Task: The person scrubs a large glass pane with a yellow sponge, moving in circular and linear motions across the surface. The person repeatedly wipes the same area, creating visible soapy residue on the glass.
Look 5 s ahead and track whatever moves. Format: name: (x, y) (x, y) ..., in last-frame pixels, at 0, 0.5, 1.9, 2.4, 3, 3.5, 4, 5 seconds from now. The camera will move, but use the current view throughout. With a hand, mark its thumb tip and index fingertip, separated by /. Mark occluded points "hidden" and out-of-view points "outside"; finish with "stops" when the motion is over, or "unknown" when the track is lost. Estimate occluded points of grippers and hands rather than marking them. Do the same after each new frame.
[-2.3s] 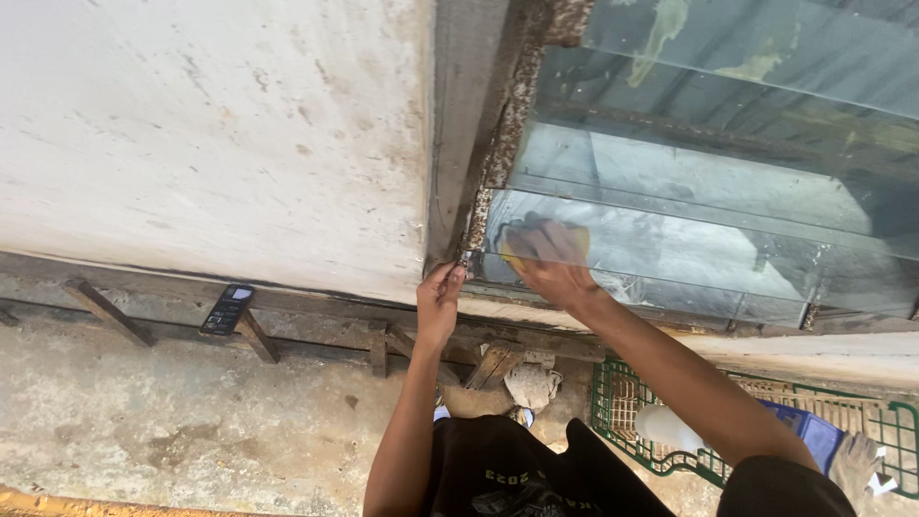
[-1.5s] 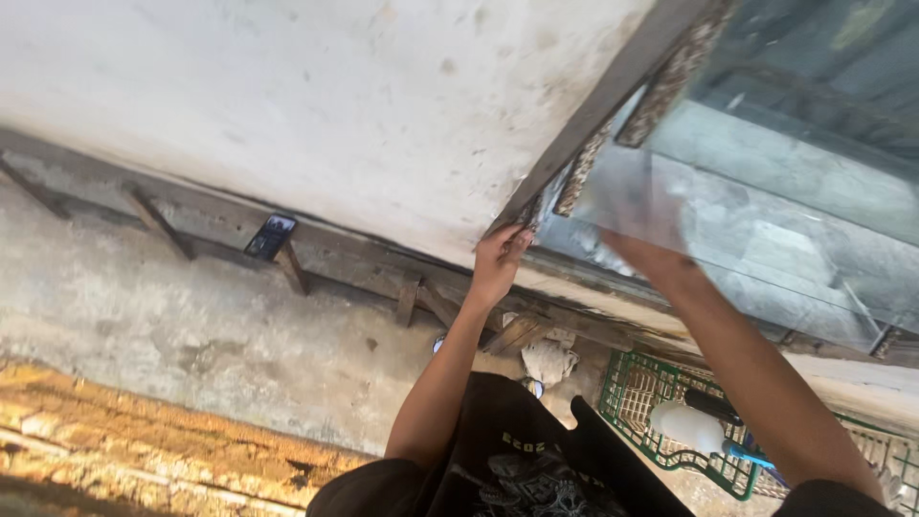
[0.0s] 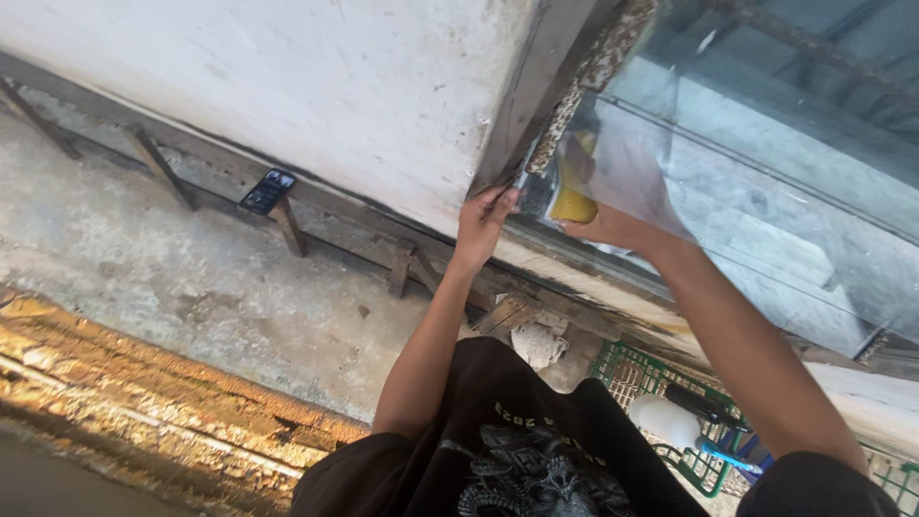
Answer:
yellow sponge: (576, 187) (654, 209) (599, 224) (572, 179) (549, 226) (635, 299) (598, 273) (533, 245)
left hand: (514, 194)/(523, 191) (515, 196)/(522, 193) (513, 198)/(519, 198) (513, 199)/(520, 196) (511, 199)/(517, 200) (511, 198)/(519, 197) (512, 200)/(519, 200) (510, 202)/(510, 205)
right hand: (569, 229)/(579, 149) (609, 222)/(660, 176) (602, 242)/(620, 203) (561, 204)/(582, 173) (555, 229)/(554, 217) (666, 301)/(656, 274) (625, 271)/(603, 250) (560, 227)/(538, 213)

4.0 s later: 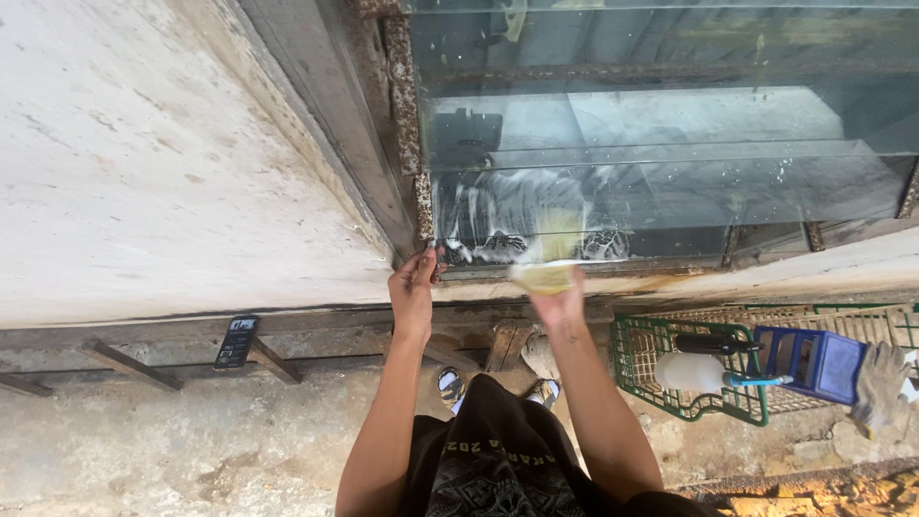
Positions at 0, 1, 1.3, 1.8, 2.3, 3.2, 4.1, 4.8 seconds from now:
yellow sponge: (547, 274) (480, 276) (480, 275) (498, 280) (567, 288) (606, 289) (558, 270) (491, 216)
right hand: (568, 263)/(543, 252) (494, 251)/(469, 247) (493, 256)/(469, 252) (518, 255)/(491, 246) (589, 263)/(568, 252) (615, 280)/(602, 274) (549, 270)/(557, 260) (475, 235)/(484, 214)

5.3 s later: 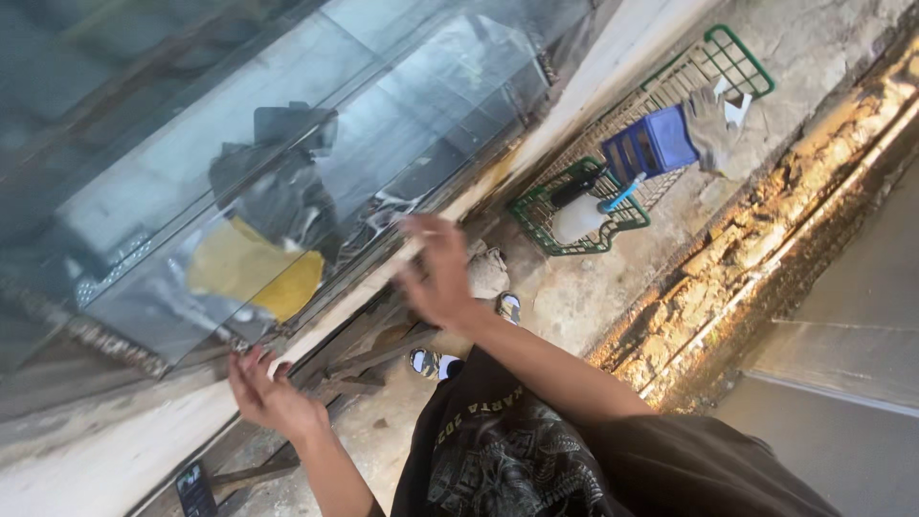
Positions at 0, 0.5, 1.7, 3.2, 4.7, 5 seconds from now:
yellow sponge: (261, 273) (235, 319) (257, 343) (250, 383) (256, 397) (296, 392)
black spray bottle: (577, 187) (577, 187) (380, 343) (374, 346) (448, 312) (559, 238)
left hand: (248, 363)/(241, 354) (283, 322)/(226, 347) (284, 355)/(201, 374) (283, 396)/(202, 413) (298, 399)/(218, 414) (327, 398)/(255, 410)
right hand: (402, 262)/(410, 226) (586, 196)/(594, 214) (348, 306)/(358, 307) (312, 299)/(349, 305) (446, 251)/(451, 266) (588, 189)/(587, 207)

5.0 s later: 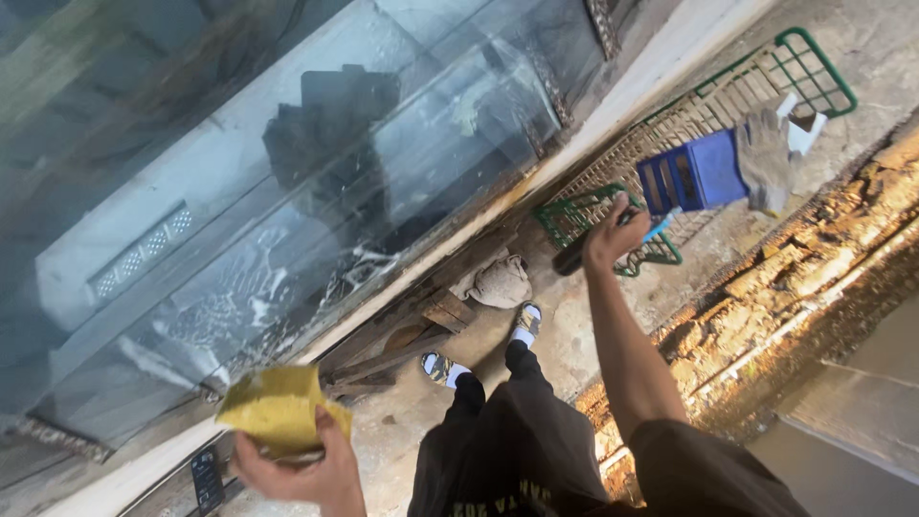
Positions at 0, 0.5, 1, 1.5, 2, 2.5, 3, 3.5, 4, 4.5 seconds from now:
yellow sponge: (281, 411) (298, 417) (293, 392) (317, 318) (230, 281) (266, 357) (229, 311) (252, 278) (248, 286) (285, 301)
black spray bottle: (586, 246) (595, 215) (580, 230) stops
left hand: (317, 412)/(241, 425) (339, 416)/(257, 429) (341, 397)/(257, 417) (368, 373)/(276, 346) (229, 392)/(233, 380) (230, 379)/(243, 365) (231, 375)/(243, 365) (239, 371)/(250, 363) stops
right hand: (625, 191)/(623, 210) (624, 178)/(642, 187) (601, 178)/(649, 170) (312, 336)/(332, 265) (256, 310)/(212, 271) (271, 360)/(242, 330) (243, 331)/(233, 316) (271, 304)/(273, 295) (244, 287)/(242, 287) (276, 301)/(261, 290)

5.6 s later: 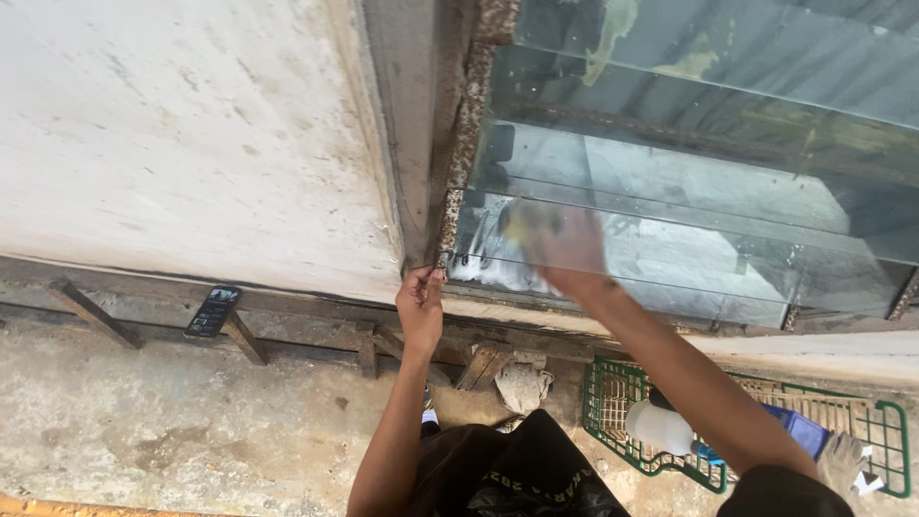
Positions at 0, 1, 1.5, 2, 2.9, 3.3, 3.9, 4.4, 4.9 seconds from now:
yellow sponge: (528, 227) (497, 232) (468, 269) (492, 264) (477, 267) (506, 241) (511, 235) (512, 224) (503, 232)
right hand: (516, 251)/(517, 241) (478, 238)/(476, 240) (472, 273)/(486, 245) (476, 301)/(483, 223) (463, 277)/(483, 210) (480, 271)/(501, 210) (495, 272)/(488, 217) (495, 231)/(523, 195) (476, 266)/(484, 229)

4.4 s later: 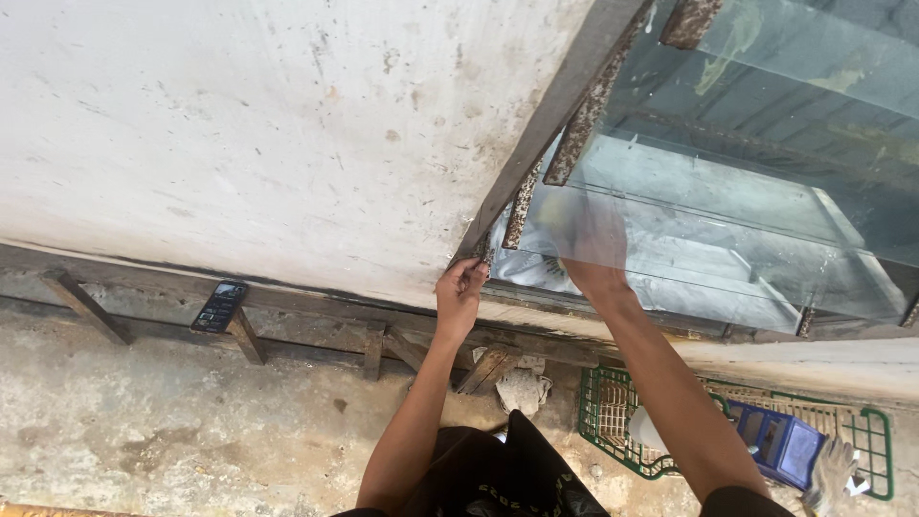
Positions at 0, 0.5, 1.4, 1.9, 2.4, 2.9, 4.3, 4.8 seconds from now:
yellow sponge: (564, 223) (554, 231) (556, 225) (559, 254) (549, 282) (571, 227) (591, 275) (577, 257)
right hand: (548, 229)/(576, 195) (525, 262)/(534, 226) (544, 264)/(547, 223) (559, 253)/(558, 238) (550, 266)/(543, 241) (565, 261)/(562, 223) (587, 292)/(584, 256) (579, 269)/(572, 235)

